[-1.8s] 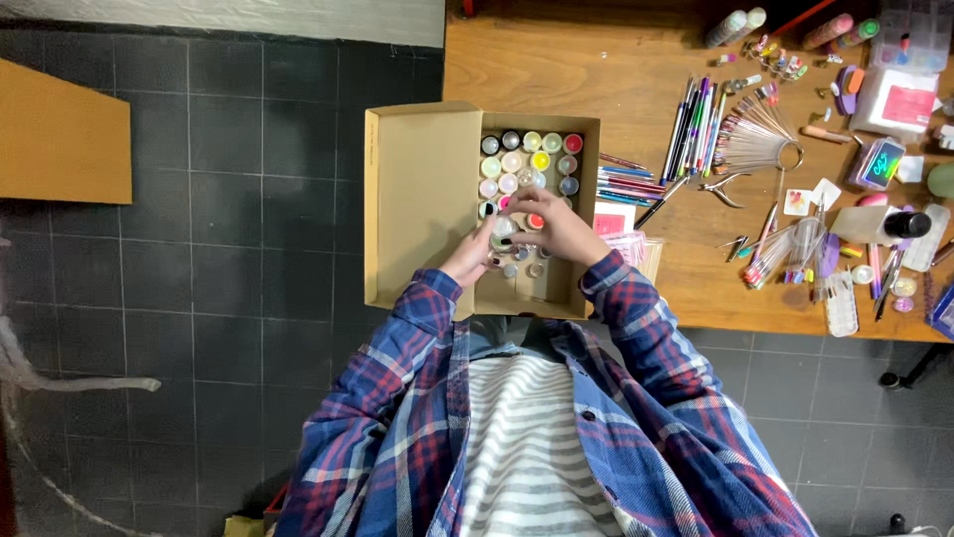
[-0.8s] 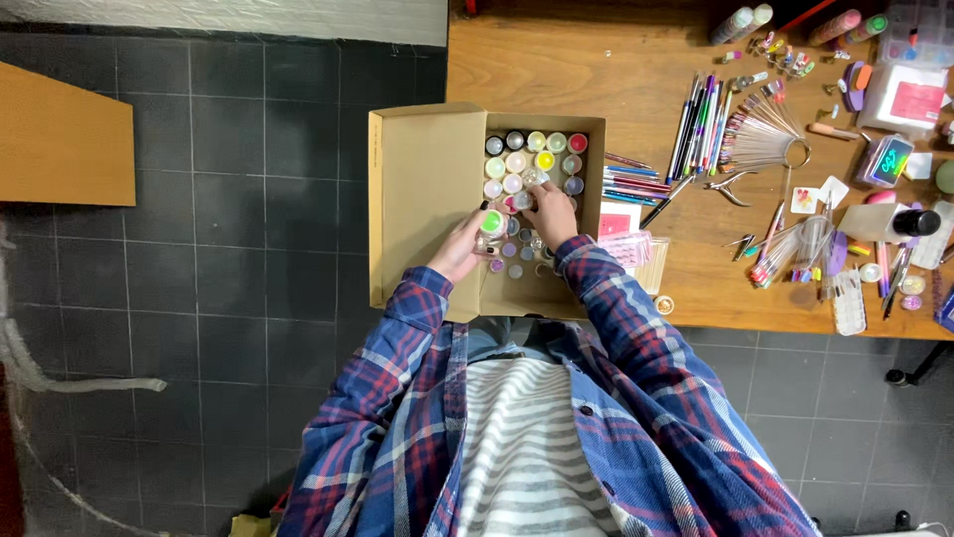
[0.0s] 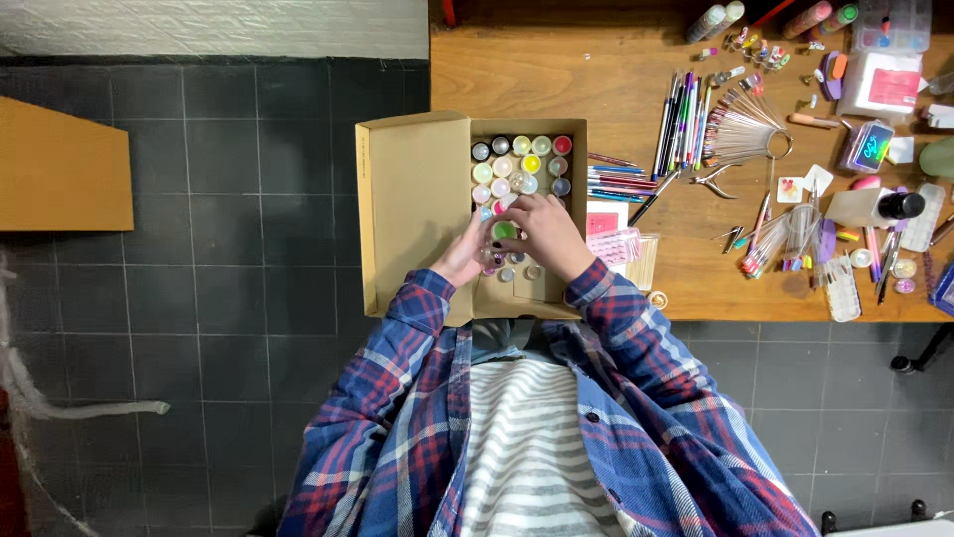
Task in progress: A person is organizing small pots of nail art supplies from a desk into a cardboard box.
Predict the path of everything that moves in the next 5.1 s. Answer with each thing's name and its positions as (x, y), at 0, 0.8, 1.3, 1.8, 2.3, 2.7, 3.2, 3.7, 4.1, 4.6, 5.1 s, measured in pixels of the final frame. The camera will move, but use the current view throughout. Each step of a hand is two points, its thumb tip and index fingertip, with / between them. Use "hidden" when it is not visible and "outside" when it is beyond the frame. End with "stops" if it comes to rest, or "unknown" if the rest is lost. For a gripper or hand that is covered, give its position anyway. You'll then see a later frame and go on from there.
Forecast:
neon green pot: (505, 230) (497, 185) stops
pink glitter pot: (493, 251) (478, 241) (484, 228) (508, 202) hidden hidden hidden hidden hidden hidden hidden
small frosted white pot: hidden hidden hidden (483, 237) (474, 246) (478, 233) (516, 213) (511, 201) stops
small clear glitter pot: hidden hidden hidden hidden hidden hidden (491, 233) (478, 246) (488, 237) (504, 237) (541, 187)
left hand: (481, 207)/(513, 213) (477, 239)/(482, 228) (479, 227)/(483, 215) (482, 228)/(487, 215) (479, 238)/(481, 228) (483, 240)/(475, 221) (496, 231)/(486, 220) (480, 216)/(489, 211) (495, 222)/(503, 198) (489, 214)/(498, 196) (493, 257)/(500, 238)
right hand: (495, 246)/(503, 220) (494, 196)/(496, 176) (493, 199)/(492, 182) (505, 219)/(500, 192) (496, 231)/(485, 205) (498, 224)/(485, 199) (518, 233)/(510, 205) (520, 235)/(511, 217) (527, 221)/(518, 203) (491, 248)/(493, 226) (541, 197)/(536, 192)

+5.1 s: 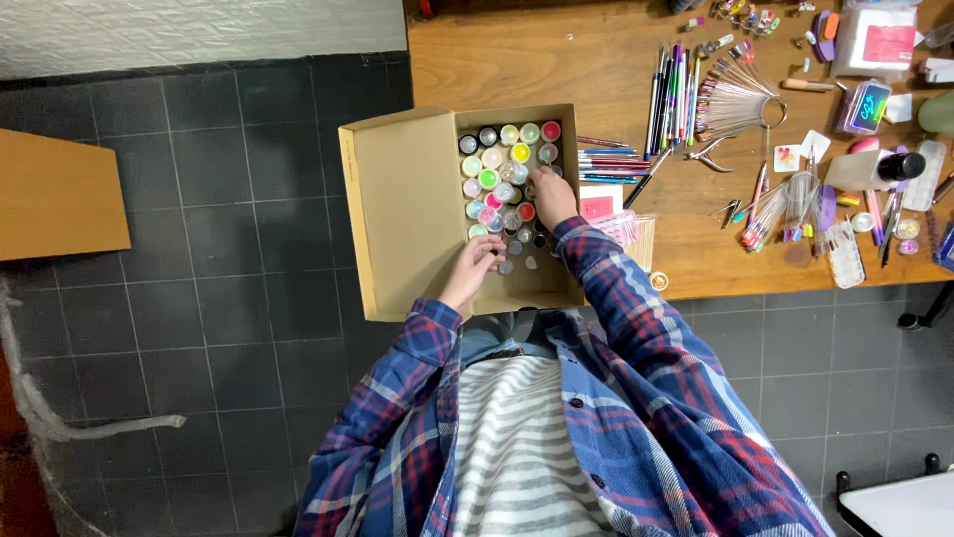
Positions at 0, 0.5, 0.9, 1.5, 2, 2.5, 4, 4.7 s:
purple glitter pot: (908, 246) (908, 246) (908, 246) (908, 246) (908, 246) (908, 246) (929, 254) (894, 240)
white-rimmed glitter pot: (862, 222) (862, 222) (862, 222) (862, 222) (862, 222) (870, 222) hidden (926, 238)
left hand: (492, 256)/(498, 237) (517, 258)/(524, 246) (591, 275)/(597, 266) (748, 273)/(761, 259) (813, 258)/(826, 241) (833, 252)/(845, 234) outside (917, 187)/(951, 215)
right hand: (536, 190)/(531, 186) (551, 206)/(550, 184) (671, 251)/(678, 239) (882, 272)/(890, 257) (885, 232)/(887, 220) (867, 233)/(879, 215) (929, 258)/(948, 237) (915, 241)/(923, 221)

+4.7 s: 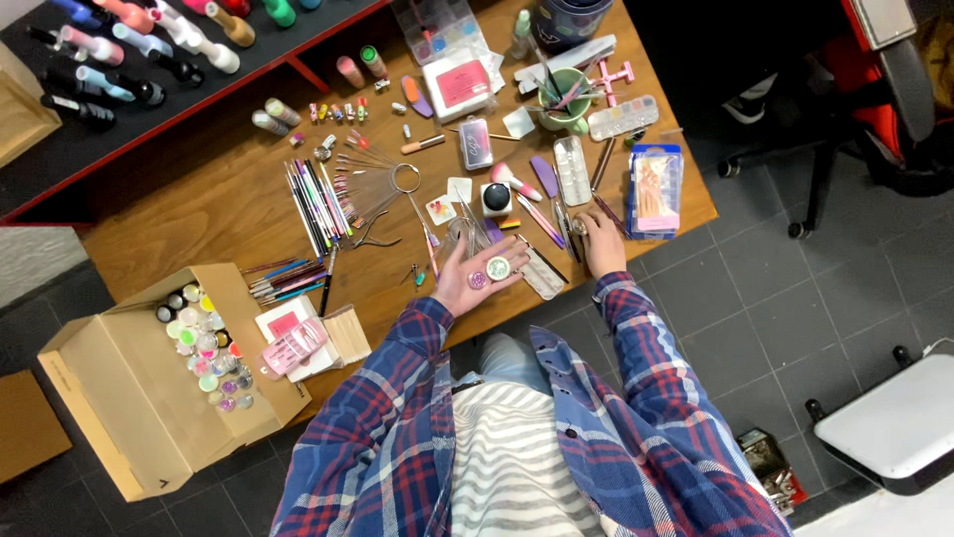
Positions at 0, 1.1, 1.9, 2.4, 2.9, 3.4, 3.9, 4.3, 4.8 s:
purple glitter pot: (477, 279) hidden hidden hidden hidden hidden hidden (163, 417) (140, 422)
white-rimmed glitter pot: (498, 268) (381, 325) (193, 425) (193, 407) (197, 397) (209, 381) (210, 376) (222, 330) hidden
gold glitter pot: (578, 225) (384, 324) (178, 401) (209, 317) (213, 305) hidden hidden hidden hidden
left hand: (459, 231)/(514, 237) (375, 326)/(384, 302) (192, 425)/(195, 406) (186, 414)/(191, 395) (191, 404)/(197, 385) (203, 388)/(210, 370) (210, 382)/(214, 365) (153, 389)/(174, 372) (130, 386)/(171, 361)
right hand: (584, 232)/(578, 213) (384, 340)/(369, 314) (191, 413)/(165, 393) (216, 330)/(205, 327) (220, 321)/(215, 318) (207, 350)/(192, 338) (215, 381)/(194, 370) (234, 341)/(221, 337) (133, 433)/(120, 414)

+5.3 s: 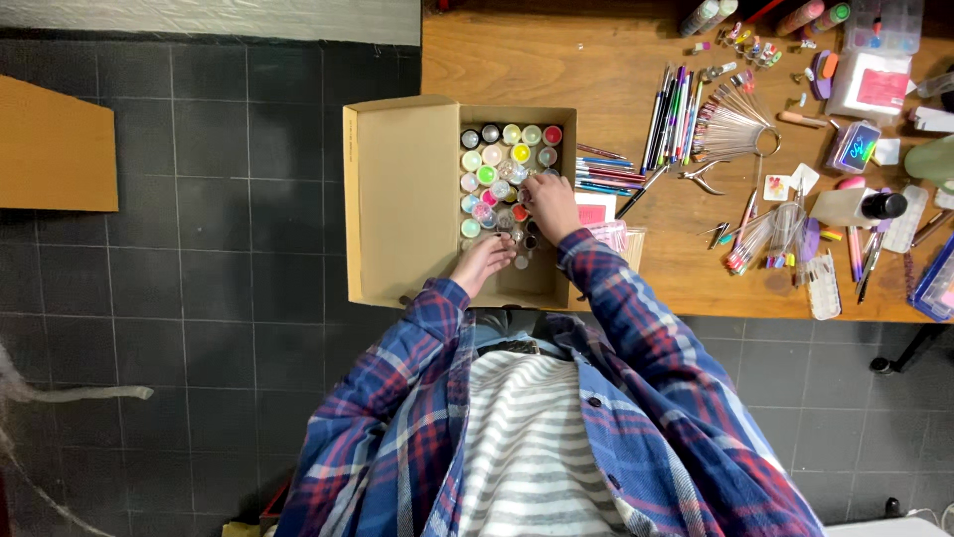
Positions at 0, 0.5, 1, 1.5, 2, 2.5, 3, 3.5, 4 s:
silver glitter bottle with pale cap: (698, 16) (698, 16) (698, 16) (698, 16) (701, 13) (696, 49) (667, 144) (635, 162) (660, 159)
glitter bottle with pale cap: (720, 12) (720, 12) (720, 12) (720, 12) (720, 12) (720, 12) (720, 12) (724, 10) (745, 121)
left hand: (500, 237)/(510, 235) (502, 247)/(509, 240) (578, 231)/(587, 225) (640, 224)/(648, 213) (655, 191)/(660, 177) (682, 129)/(683, 110) (720, 137)/(704, 125) (696, 150)/(679, 145) (728, 142)/(705, 132)
right hand: (524, 205)/(526, 189) (520, 195)/(524, 190) (622, 213)/(625, 198) (728, 117)/(736, 96) (728, 22)/outside (733, 34)/(736, 8) (747, 57)/(747, 40) (726, 20)/outside (761, 111)/(752, 85)

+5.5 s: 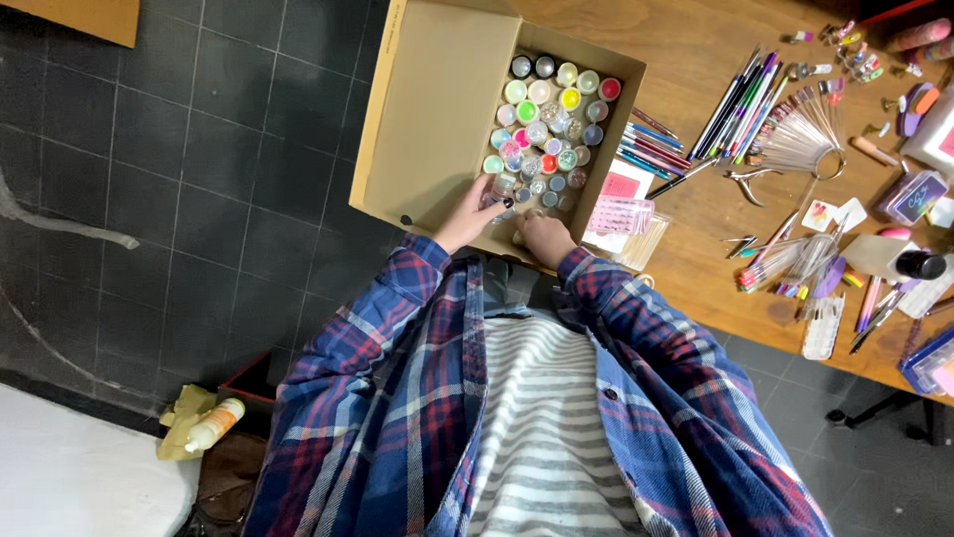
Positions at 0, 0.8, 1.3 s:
silver glitter bottle with pale cap: (496, 192) (505, 213) hidden
left hand: (510, 203)/(502, 171) (494, 205)/(500, 173) (506, 214)/(526, 207)
right hand: (527, 238)/(524, 226) (512, 227)/(506, 204) (511, 234)/(513, 227)

